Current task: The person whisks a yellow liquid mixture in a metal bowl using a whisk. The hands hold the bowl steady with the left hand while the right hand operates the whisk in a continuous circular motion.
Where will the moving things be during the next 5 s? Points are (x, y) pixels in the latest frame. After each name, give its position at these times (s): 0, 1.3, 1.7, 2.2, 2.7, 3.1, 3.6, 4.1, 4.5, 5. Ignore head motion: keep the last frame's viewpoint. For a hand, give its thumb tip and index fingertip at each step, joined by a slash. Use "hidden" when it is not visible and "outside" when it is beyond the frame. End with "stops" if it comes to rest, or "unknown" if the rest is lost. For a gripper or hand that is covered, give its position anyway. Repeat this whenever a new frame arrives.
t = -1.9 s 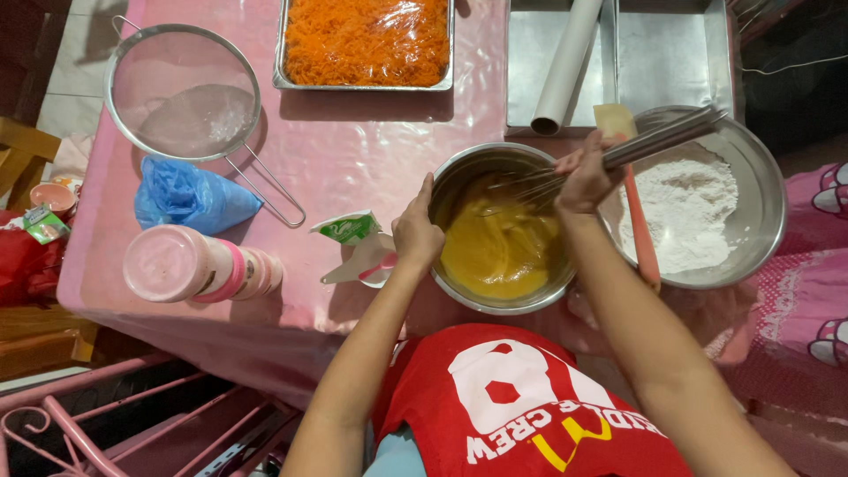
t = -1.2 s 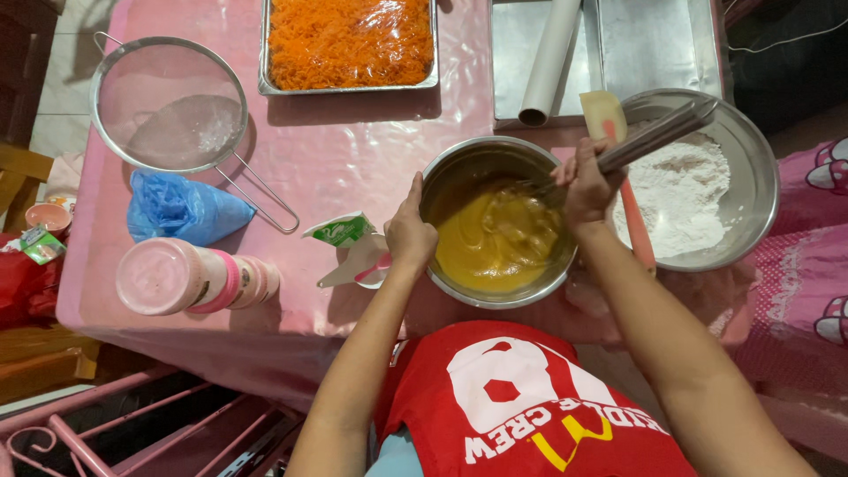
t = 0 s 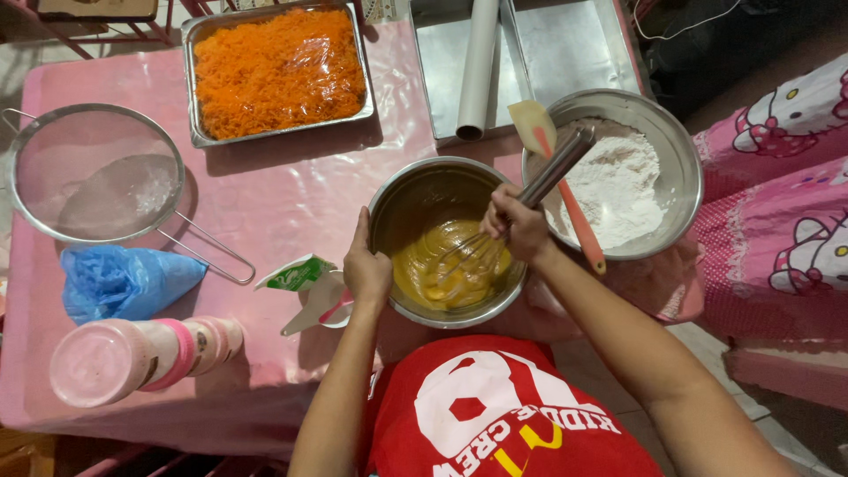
metal balloon whisk: (517, 209) (519, 179) (519, 203) (507, 180) (561, 193) (605, 152) (492, 196) (537, 156) (499, 200) (526, 182)
right hand: (492, 190)/(501, 213) (515, 148)/(507, 170) (492, 187)/(498, 208) (500, 152)/(497, 168) (544, 167)/(542, 190) (610, 117)/(595, 149) (468, 175)/(468, 194) (519, 129)/(520, 153) (475, 183)/(480, 203) (519, 153)/(515, 174)

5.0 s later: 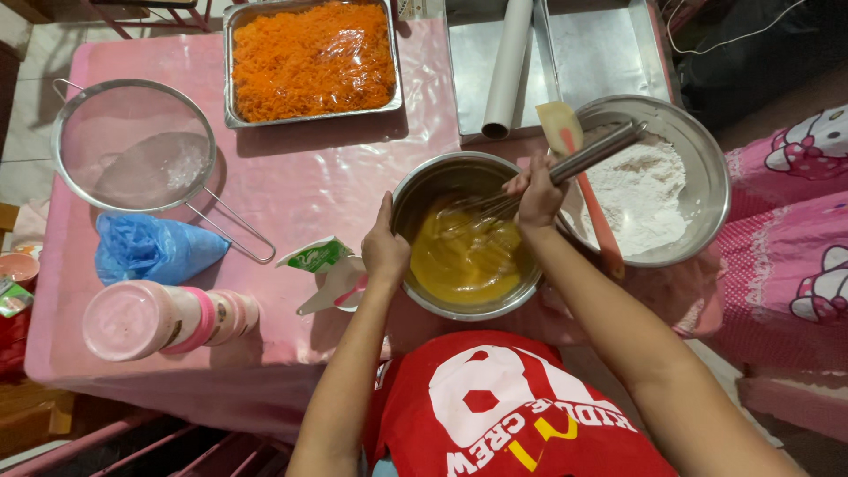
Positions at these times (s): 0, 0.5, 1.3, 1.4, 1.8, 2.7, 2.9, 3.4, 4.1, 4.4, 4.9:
metal balloon whisk: (546, 179) (605, 170) (517, 193) (542, 185) (516, 169) (587, 157) (525, 173) (563, 164) (564, 164) (532, 203) (612, 186)
right hand: (541, 150)/(536, 171) (604, 137)/(596, 166) (490, 176)/(498, 191) (514, 163)/(522, 183) (511, 136)/(507, 156) (576, 129)/(575, 143) (519, 146)/(521, 159) (536, 143)/(542, 163) (539, 140)/(544, 163) (519, 175)/(518, 192) (628, 147)/(614, 176)

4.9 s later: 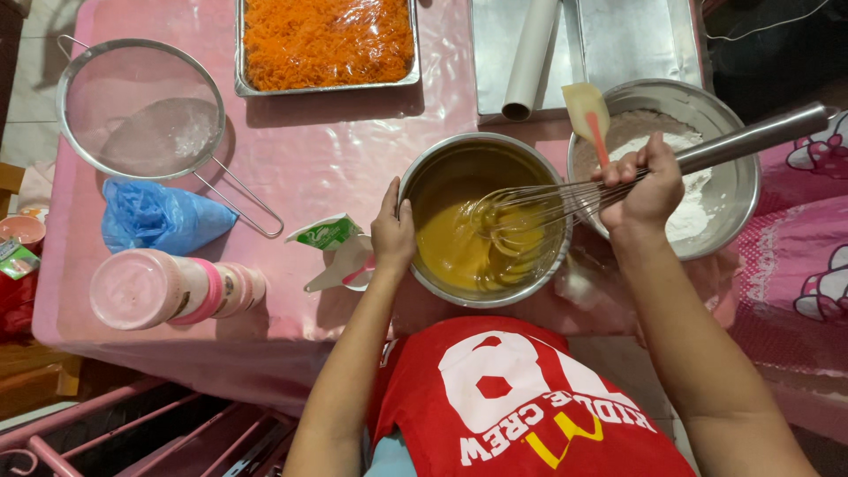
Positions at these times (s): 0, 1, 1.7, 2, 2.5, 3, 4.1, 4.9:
metal balloon whisk: (643, 175) (530, 172) (540, 180) (594, 152) (558, 193) (655, 146) (559, 137) (559, 153)
left hand: (403, 203)/(396, 175) (404, 204)/(399, 186) (403, 202)/(400, 182) (407, 203)/(402, 181) (403, 203)/(400, 181) (403, 204)/(400, 184) (404, 204)/(404, 186) (404, 203)/(404, 191)
right hand: (664, 135)/(645, 165) (503, 156)/(509, 174) (522, 155)/(523, 177) (569, 131)/(573, 154) (540, 167)/(548, 187) (677, 100)/(670, 131) (556, 106)/(547, 134) (560, 120)/(555, 145)

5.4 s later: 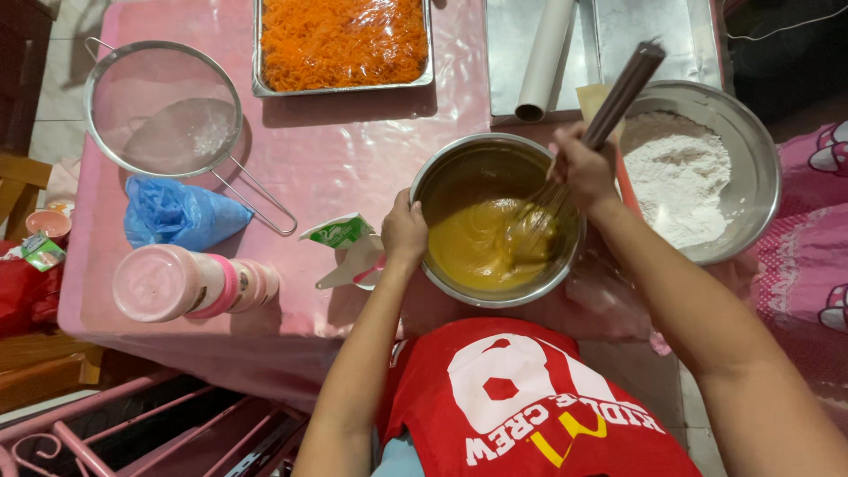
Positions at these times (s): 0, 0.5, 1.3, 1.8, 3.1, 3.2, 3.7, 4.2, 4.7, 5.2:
metal balloon whisk: (583, 152) (544, 173) (551, 186) (659, 139) (577, 130) (557, 142) (591, 143) (562, 184) (661, 144) (663, 155)
left hand: (416, 204)/(415, 191) (414, 202)/(413, 186) (415, 203)/(409, 184) (414, 204)/(406, 181) (415, 206)/(408, 185) (415, 205)/(408, 183) (416, 207)/(408, 185) (414, 208)/(404, 173) stops
right hand: (559, 125)/(563, 148) (526, 147)/(526, 168) (538, 162)/(538, 181) (673, 88)/(661, 128) (572, 94)/(567, 117) (549, 112)/(548, 133) (569, 117)/(583, 146) (538, 165)/(543, 183) (688, 90)/(673, 128) (683, 103)/(669, 139)

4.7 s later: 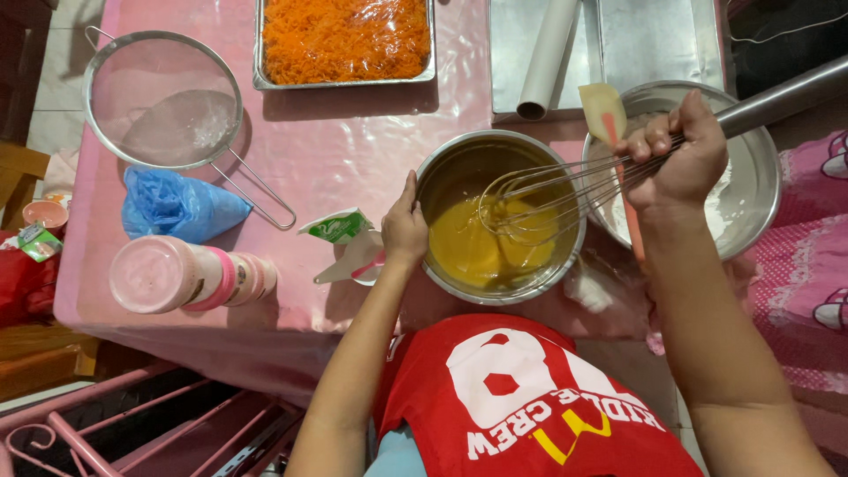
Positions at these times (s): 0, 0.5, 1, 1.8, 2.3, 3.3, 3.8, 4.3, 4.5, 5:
metal balloon whisk: (665, 146) (667, 158) (666, 160) (633, 155) (551, 173) (603, 143) (581, 181) (542, 150) (559, 159) (540, 159)
right hand: (693, 92)/(677, 130) (688, 105)/(674, 141) (683, 113)/(671, 147) (645, 118)/(634, 143) (523, 158)/(532, 178) (600, 105)/(593, 130) (555, 159)/(561, 181) (531, 121)/(528, 143) (531, 143)/(541, 155) (521, 136)/(525, 157)

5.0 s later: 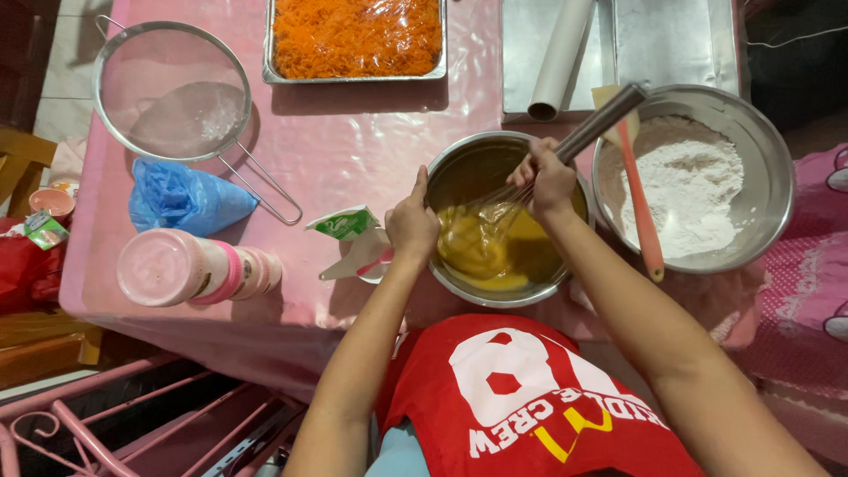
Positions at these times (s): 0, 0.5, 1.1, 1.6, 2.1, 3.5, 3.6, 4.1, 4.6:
metal balloon whisk: (551, 162) (592, 141) (656, 137) (546, 164) (562, 131) (574, 190) (573, 199) (570, 147) (542, 182)
right hand: (533, 137)/(536, 159) (593, 107)/(585, 130) (638, 98)/(638, 126) (515, 143)/(522, 167) (559, 100)/(555, 119) (569, 160)/(567, 176) (557, 171)/(556, 189) (572, 116)/(568, 135) (509, 173)/(522, 186)

